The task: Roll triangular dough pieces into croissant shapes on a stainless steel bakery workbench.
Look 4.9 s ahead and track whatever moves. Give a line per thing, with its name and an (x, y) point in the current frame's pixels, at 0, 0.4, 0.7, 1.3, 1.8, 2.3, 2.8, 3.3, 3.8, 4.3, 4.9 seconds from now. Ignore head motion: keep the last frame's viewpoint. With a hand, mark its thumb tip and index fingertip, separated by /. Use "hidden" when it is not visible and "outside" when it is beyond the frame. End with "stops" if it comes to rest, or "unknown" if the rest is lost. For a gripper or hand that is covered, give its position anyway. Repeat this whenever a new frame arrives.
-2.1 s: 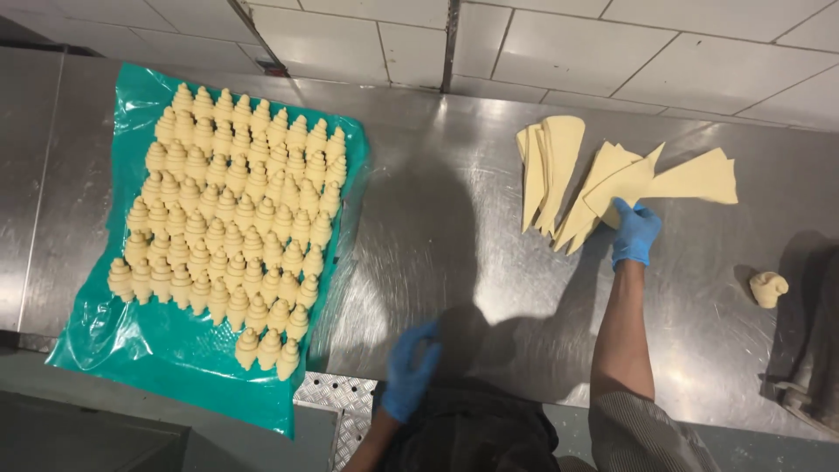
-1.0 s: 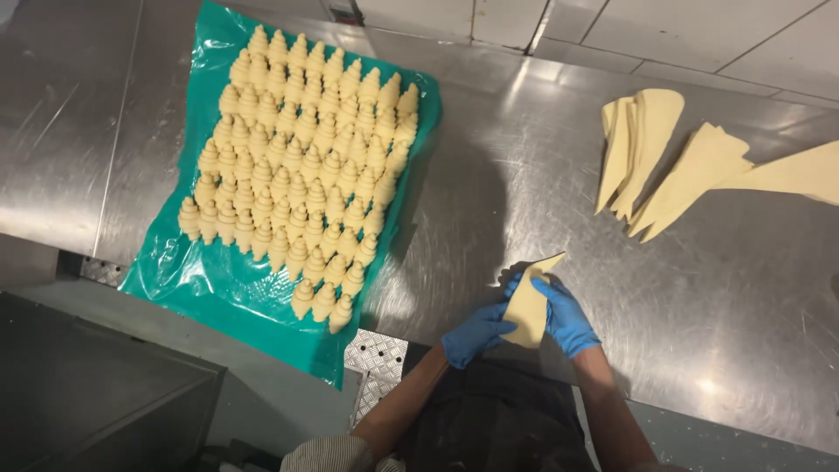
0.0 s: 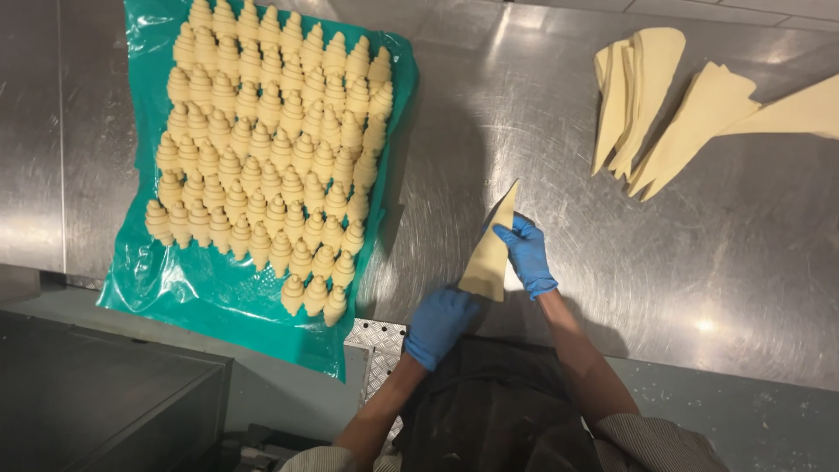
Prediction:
triangular croissant dough piece: (490, 254) (493, 245) (493, 237) (494, 225) (495, 240) (497, 242) (502, 232) (503, 232) (502, 229) (501, 216) (519, 239)
left hand: (476, 308)/(461, 298) (509, 336)/(503, 283) (508, 337)/(503, 283) (506, 335)/(502, 282) (483, 320)/(452, 258) (481, 355)/(474, 291) (504, 338)/(493, 274) (502, 329)/(489, 270) (497, 291)/(493, 246) (488, 257)/(496, 235) (508, 247)/(514, 231)
right hand: (497, 228)/(496, 219) (497, 217)/(494, 209) (505, 178)/(498, 174) (516, 114)/(507, 118) (514, 282)/(537, 253) (476, 329)/(491, 298) (471, 315)/(494, 278) (490, 302)/(499, 268) (497, 274)/(501, 255) (500, 258)/(504, 237) (514, 254)/(536, 198)

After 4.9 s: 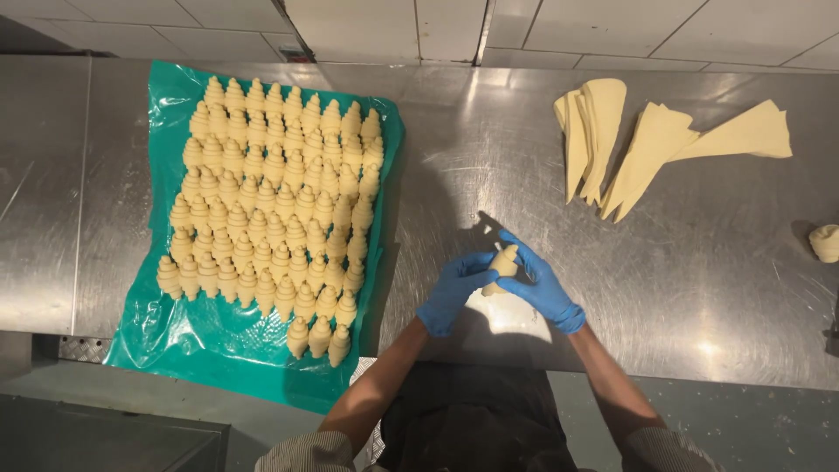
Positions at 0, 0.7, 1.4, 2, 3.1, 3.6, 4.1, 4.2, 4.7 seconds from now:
triangular croissant dough piece: (502, 265) (513, 291) (530, 304) (536, 302) (423, 312) (283, 324) stops
left hand: (493, 274)/(497, 259) (511, 309)/(518, 286) (518, 314)/(525, 290) (521, 311)/(531, 286) (415, 327)/(421, 299) (290, 334)/(269, 314) (283, 346)/(260, 324) (278, 349)/(246, 330) (436, 345)/(408, 322)
right hand: (499, 279)/(513, 226) (531, 311)/(528, 259) (550, 315)/(546, 268) (557, 308)/(555, 265) (452, 305)/(445, 257) (465, 296)/(465, 260) (580, 269)/(575, 272) (636, 238)/(632, 241) (644, 128)/(658, 104)

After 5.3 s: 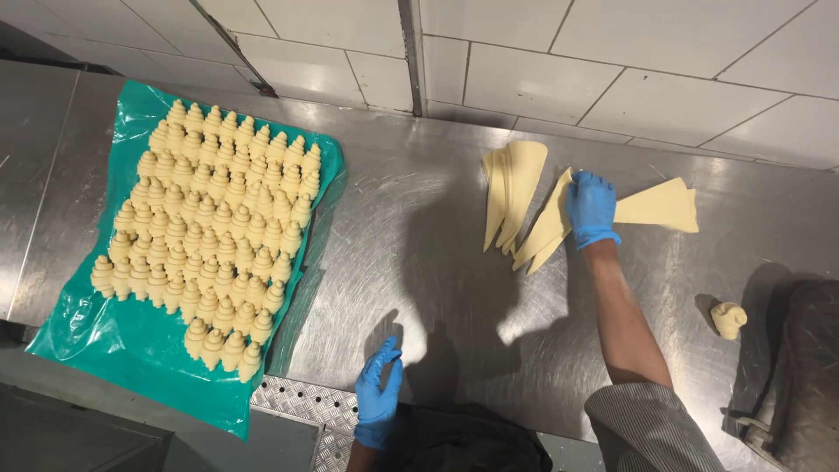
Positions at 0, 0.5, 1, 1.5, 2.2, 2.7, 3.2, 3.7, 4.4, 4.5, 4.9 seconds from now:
triangular croissant dough piece: (554, 223) (479, 300) (425, 344) (426, 317) (422, 302) (419, 287) (420, 286) (420, 291) stops
left hand: (399, 362)/(394, 341) (463, 348)/(468, 323) (427, 370)/(431, 356) (434, 356)/(430, 340) (448, 376)/(429, 324) (446, 378)/(431, 327) (448, 377)/(433, 327) (405, 349)/(384, 308) (410, 358)/(390, 321) (411, 357)/(390, 321) (418, 374)/(392, 327)
right hand: (571, 186)/(575, 178) (467, 342)/(464, 326) (457, 318)/(439, 318) (426, 281)/(422, 271) (419, 266)/(414, 262) (408, 212)/(402, 215) (403, 190)/(399, 193) (445, 231)/(446, 212) (494, 321)/(486, 275) (495, 331)/(485, 281) (425, 364)/(444, 329)

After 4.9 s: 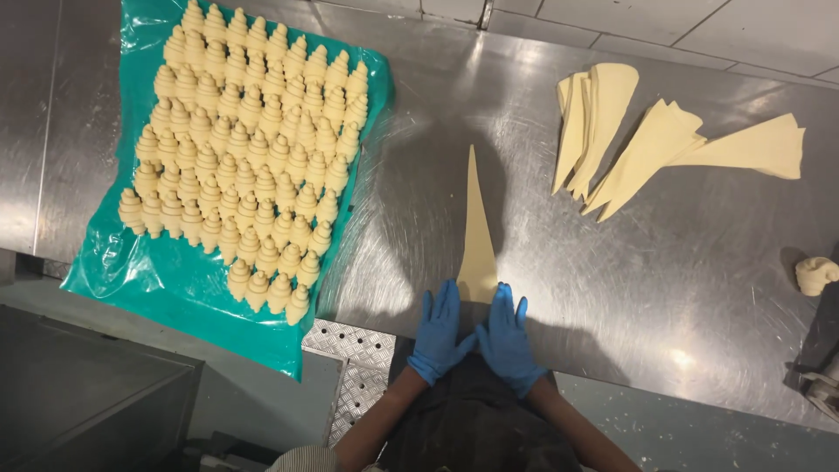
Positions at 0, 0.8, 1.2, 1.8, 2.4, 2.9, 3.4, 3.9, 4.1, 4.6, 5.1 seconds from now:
triangular croissant dough piece: (477, 249) (479, 242) (478, 241) (476, 235) (476, 230) (483, 249) (498, 279) (511, 292) (515, 294) stops
left hand: (478, 333)/(451, 285) (494, 351)/(475, 287) (493, 347)/(475, 284) (477, 293)/(477, 262) (477, 275)/(484, 247) (474, 252)/(478, 238) (485, 290)/(493, 269) (498, 302)/(512, 283) (503, 305)/(516, 283) (505, 302)/(519, 280) (506, 297)/(520, 277)
right hand: (485, 323)/(509, 288) (473, 321)/(481, 285) (475, 319)/(483, 284) (485, 286)/(483, 273) (484, 276)/(487, 258) (485, 266)/(500, 213) (512, 293)/(508, 240) (530, 304)/(522, 257) (532, 305)/(525, 257) (534, 301)/(529, 255) (535, 298)/(535, 253)

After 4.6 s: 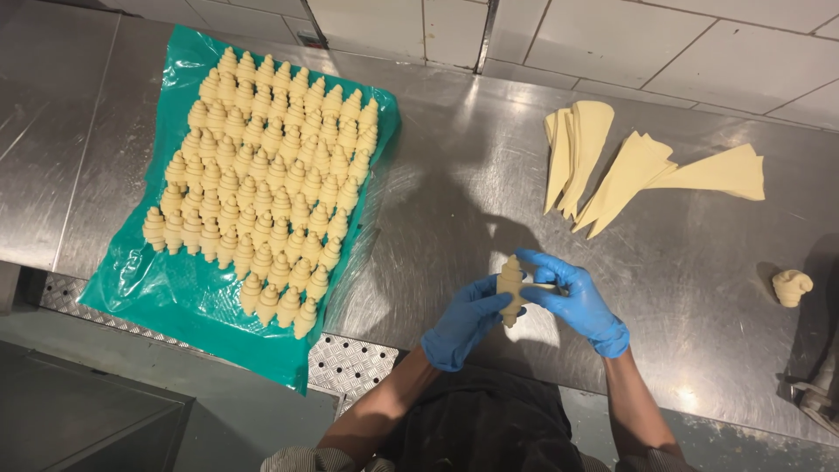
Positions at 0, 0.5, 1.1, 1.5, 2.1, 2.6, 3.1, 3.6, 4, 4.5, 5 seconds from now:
triangular croissant dough piece: (510, 288) (514, 288) (513, 284) (512, 285) (428, 296) (227, 285) (234, 282) (236, 293) stops
triangular croissant dough piece: (628, 174) (628, 174) (628, 174) (628, 174) (628, 174) (628, 174) (628, 174) (628, 174) (628, 174) (605, 195) (585, 230)
left hand: (503, 298)/(514, 280) (503, 293)/(516, 278) (505, 292)/(516, 275) (498, 294)/(509, 274) (413, 302)/(435, 283) (237, 293)/(231, 279) (242, 292)/(231, 277) (226, 309)/(203, 289) (326, 323)/(321, 311) (426, 329)/(425, 318) (549, 310)/(539, 276)
right hand: (528, 297)/(523, 255) (530, 294)/(527, 253) (532, 293)/(530, 254) (535, 289)/(528, 252) (447, 293)/(429, 232) (395, 290)/(387, 253) (409, 271)/(414, 244) (616, 222)/(614, 235) (608, 161)/(630, 145) (620, 160)/(630, 149) (580, 250)/(579, 232)

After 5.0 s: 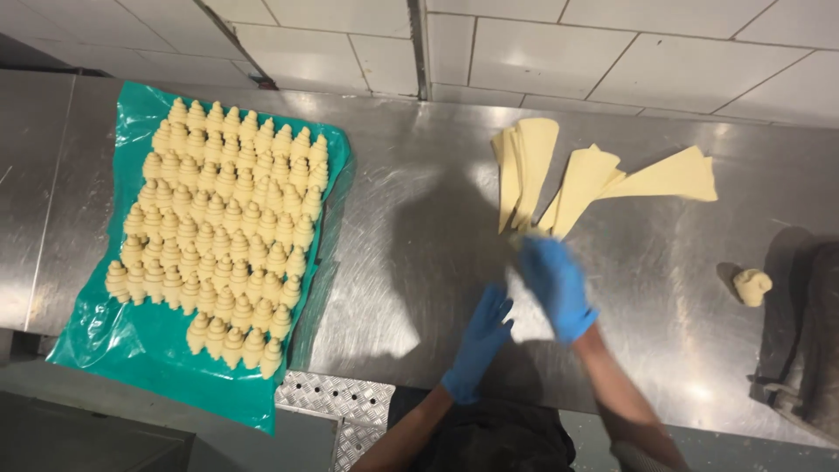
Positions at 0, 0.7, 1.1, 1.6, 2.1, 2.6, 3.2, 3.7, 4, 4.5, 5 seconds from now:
triangular croissant dough piece: (522, 244) (458, 321) (450, 298) (449, 281) (446, 265) (445, 263) (450, 277) stops
left hand: (501, 324)/(492, 289) (463, 352)/(463, 342) (462, 341)/(460, 330) (478, 358)/(459, 308) (475, 362)/(458, 310) (475, 364)/(458, 311) (460, 363)/(424, 306) (451, 370)/(429, 318) (454, 402)/(441, 340) (464, 382)/(446, 323) (459, 392)/(448, 323)
right hand: (523, 262)/(521, 244) (470, 282)/(461, 276) (452, 261)/(443, 255) (445, 252)/(436, 251) (440, 197)/(429, 200) (436, 159)/(426, 166) (463, 338)/(474, 307) (462, 353)/(476, 318) (448, 377)/(455, 345) (441, 360)/(452, 327) (447, 357)/(451, 326)

